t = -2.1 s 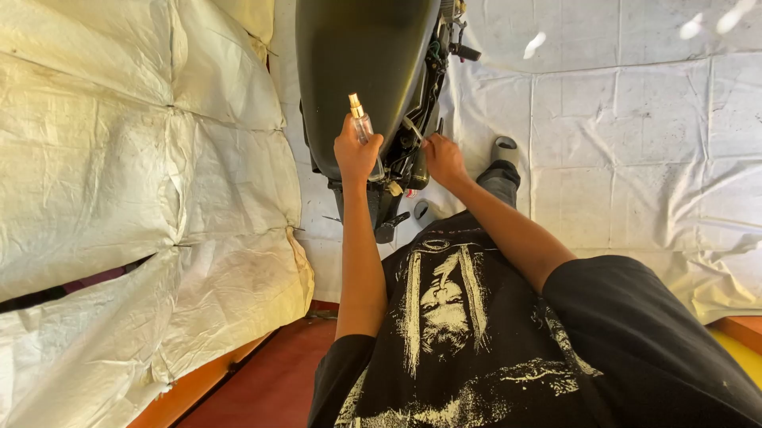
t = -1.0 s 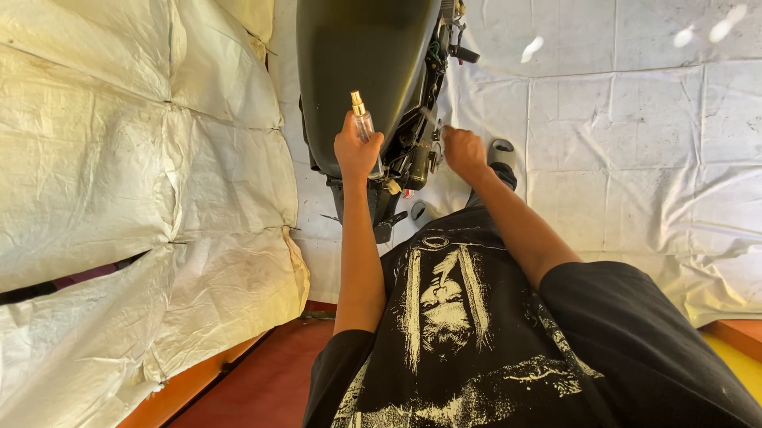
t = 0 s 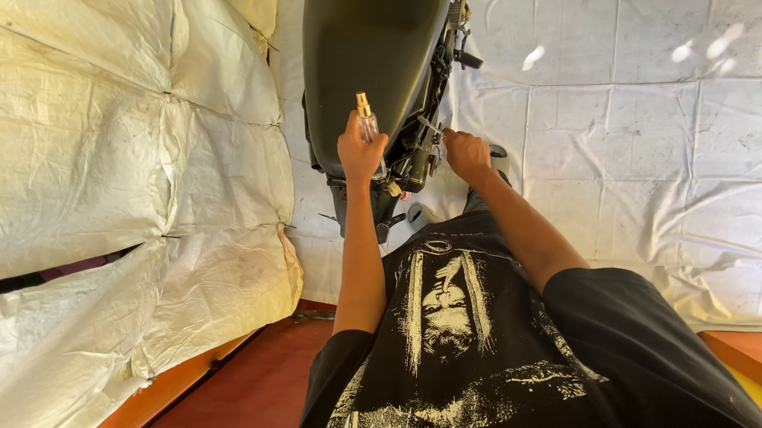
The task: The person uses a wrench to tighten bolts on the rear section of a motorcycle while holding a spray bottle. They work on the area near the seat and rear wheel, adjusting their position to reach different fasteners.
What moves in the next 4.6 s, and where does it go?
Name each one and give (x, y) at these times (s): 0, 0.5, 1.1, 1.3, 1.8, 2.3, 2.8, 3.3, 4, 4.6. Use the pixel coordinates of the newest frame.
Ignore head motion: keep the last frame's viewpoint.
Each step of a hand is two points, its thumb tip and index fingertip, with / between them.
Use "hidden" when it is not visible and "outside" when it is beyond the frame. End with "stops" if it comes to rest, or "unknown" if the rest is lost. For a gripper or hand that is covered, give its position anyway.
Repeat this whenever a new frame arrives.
clear spray bottle with gold nozzle: (368, 121) (344, 136) (339, 136) (338, 131) (335, 142) (341, 142) (328, 147) (333, 147) (335, 137) (352, 136)
slim toothbrush-like hand tool: (433, 127) (437, 128) (432, 134) (438, 126) (440, 124) (440, 119) (446, 113) (440, 118) (442, 111) (442, 109)
left hand: (383, 137)/(371, 125) (349, 116)/(310, 116) (353, 119)/(348, 124) (355, 119)/(353, 127) (354, 130)/(335, 136) (362, 130)/(344, 137) (349, 140)/(323, 140) (352, 141)/(328, 138) (356, 131)/(334, 130) (367, 130)/(348, 129)
right hand: (450, 140)/(448, 138) (456, 139)/(450, 135) (450, 137)/(443, 135) (455, 130)/(448, 129) (459, 129)/(454, 129) (459, 127)/(455, 128) (465, 122)/(461, 123) (459, 126)/(454, 125) (462, 118)/(459, 121) (457, 119)/(454, 122)

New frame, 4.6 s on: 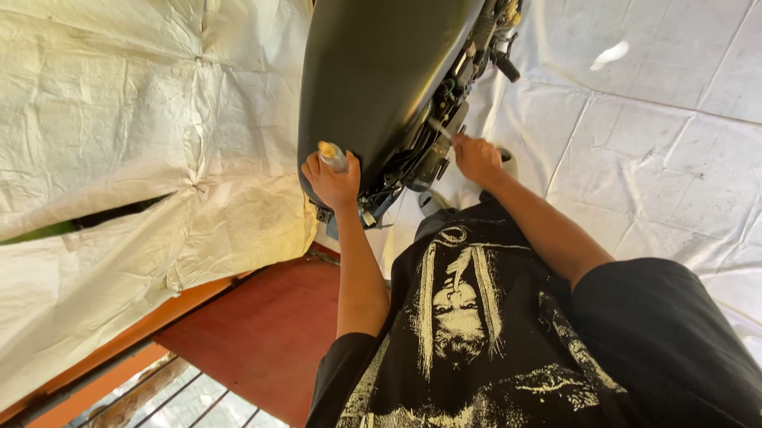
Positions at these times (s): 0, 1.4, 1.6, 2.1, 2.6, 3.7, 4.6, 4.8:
slim toothbrush-like hand tool: (443, 131) (451, 126) (451, 122) (456, 117) (445, 115) (448, 125) (436, 127) (437, 130)
left hand: (350, 153)/(329, 150) (346, 152)/(318, 141) stops
right hand: (456, 145)/(455, 145) (461, 138)/(460, 141) (456, 132)/(457, 136) (463, 128)/(465, 133) (454, 128)/(459, 129) (455, 134)/(458, 141) (439, 142)/(430, 149) (436, 147)/(435, 155)

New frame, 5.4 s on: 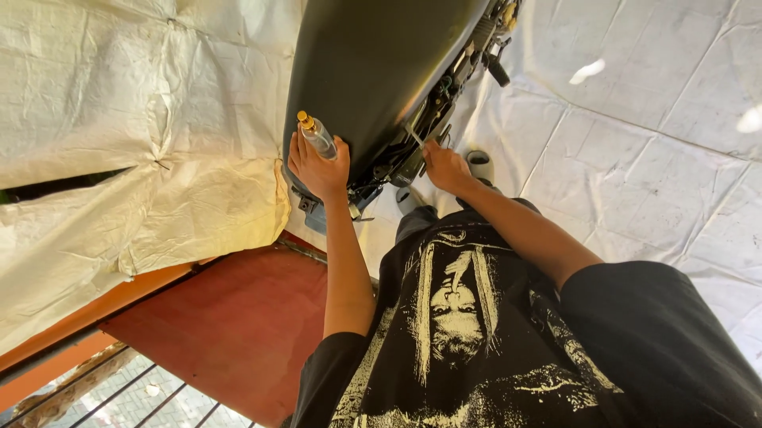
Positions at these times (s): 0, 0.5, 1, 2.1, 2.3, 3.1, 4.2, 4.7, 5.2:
slim toothbrush-like hand tool: (417, 137) (431, 126) (409, 147) (424, 127) (418, 129) (440, 108) (440, 100) (441, 113) (443, 119)
right hand: (424, 153)/(428, 155) (441, 141)/(443, 137) (427, 159)/(425, 154) (432, 141)/(429, 142) (424, 145)/(418, 153) (443, 124)/(434, 130) (442, 106)/(442, 110) (444, 125)/(444, 131) (444, 129)/(448, 133)

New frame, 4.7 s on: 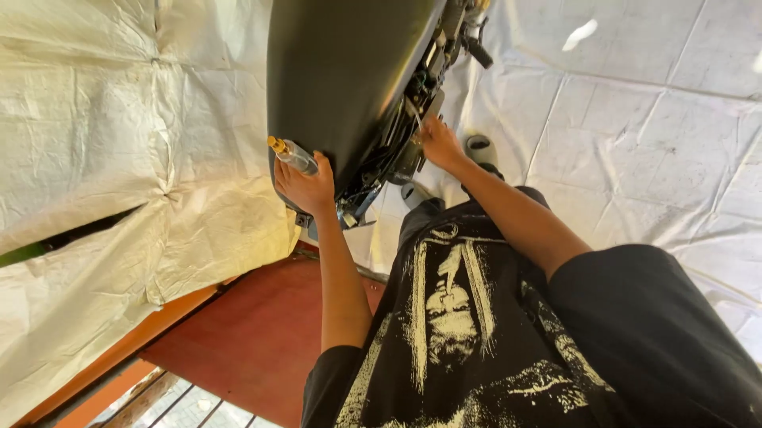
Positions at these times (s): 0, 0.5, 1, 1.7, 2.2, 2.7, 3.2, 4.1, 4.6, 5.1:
clear spray bottle with gold nozzle: (294, 156) (295, 158) (293, 154) (296, 144) (306, 138) (299, 132) (287, 147) (403, 222) (416, 255) (398, 234)
slim toothbrush-like hand tool: (417, 118) (420, 122) (417, 125) (413, 135) (410, 155) (389, 157) (388, 163) (409, 222) (493, 156) (583, 168)
left hand: (319, 156)/(287, 147) (319, 159)/(287, 149) (316, 154)/(283, 144) (317, 146)/(284, 136) (322, 144)/(296, 135) (320, 138)/(299, 132) (302, 165)/(285, 149) (411, 223)/(369, 213) (417, 236)/(377, 246) (397, 221)/(375, 221)
right hand: (422, 130)/(423, 135) (423, 133)/(428, 135) (422, 142)/(427, 138) (425, 151)/(431, 147) (423, 169)/(424, 162) (399, 170)/(405, 171) (390, 184)/(389, 181) (410, 239)/(410, 230) (499, 183)/(496, 170) (584, 187)/(595, 180)

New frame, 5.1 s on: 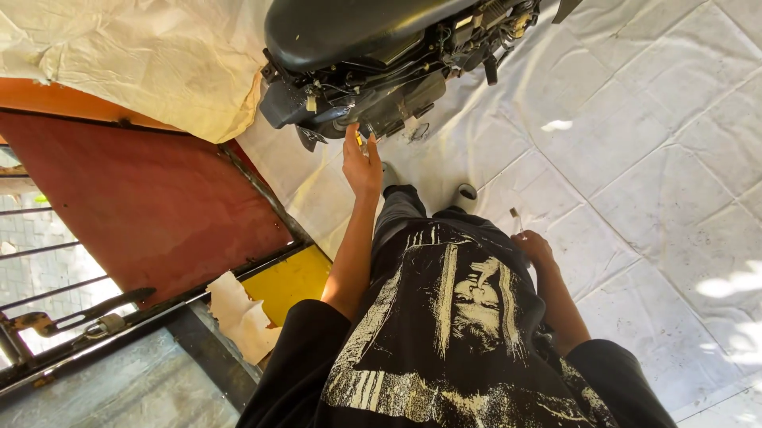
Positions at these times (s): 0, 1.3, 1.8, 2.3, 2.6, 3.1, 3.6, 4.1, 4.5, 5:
clear spray bottle with gold nozzle: (363, 147) (346, 149) (332, 155) (311, 157) (308, 145) (355, 2) outside outside outside outside
slim toothbrush-like hand tool: (519, 222) (479, 142) (441, 100) (426, 82) (417, 82) (416, 77) (416, 68) (415, 59) (408, 63) (412, 56)
left hand: (370, 136)/(353, 121) (361, 148)/(335, 125) (351, 157)/(341, 150) (331, 164)/(321, 154) (334, 151)/(323, 131) (369, 1)/outside outside (406, 14)/outside (410, 25)/outside (407, 28)/outside
right hand: (511, 236)/(520, 238) (481, 154)/(482, 156) (434, 116)/(431, 115) (418, 89)/(413, 87) (409, 88)/(404, 86) (403, 91)/(397, 88) (398, 81)/(390, 82) (399, 70)/(392, 72) (391, 74)/(387, 74) (399, 68)/(393, 72)

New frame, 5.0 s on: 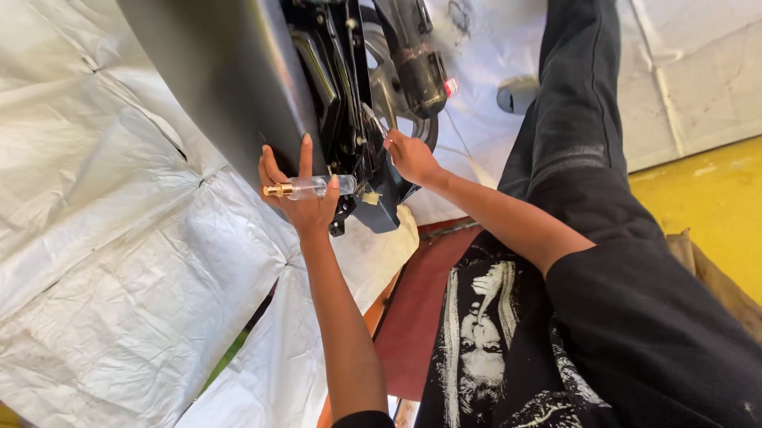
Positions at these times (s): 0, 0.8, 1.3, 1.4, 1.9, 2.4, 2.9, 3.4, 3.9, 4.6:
clear spray bottle with gold nozzle: (311, 188) (303, 160) (304, 158) (304, 158) (301, 153) (299, 151) (305, 148) (304, 148) stops
slim toothbrush-like hand tool: (376, 124) (374, 118) (370, 110) (369, 109) (371, 115) (365, 104) (365, 114) (359, 100) (369, 110) (368, 102)
left hand: (343, 175)/(310, 138) (335, 152)/(302, 114) (334, 149)/(302, 113) (332, 148)/(300, 112) (331, 144)/(297, 108) (328, 142)/(296, 108) (334, 140)/(298, 100) (334, 140)/(301, 100) (333, 139)/(303, 99) (329, 137)/(304, 100)
right hand: (386, 143)/(390, 146) (380, 136)/(382, 141) (380, 127)/(379, 134) (378, 128)/(378, 132) (382, 133)/(381, 138) (376, 121)/(378, 127) (374, 133)/(379, 140) (368, 120)/(369, 126) (372, 113)/(373, 119) (377, 121)/(378, 131)

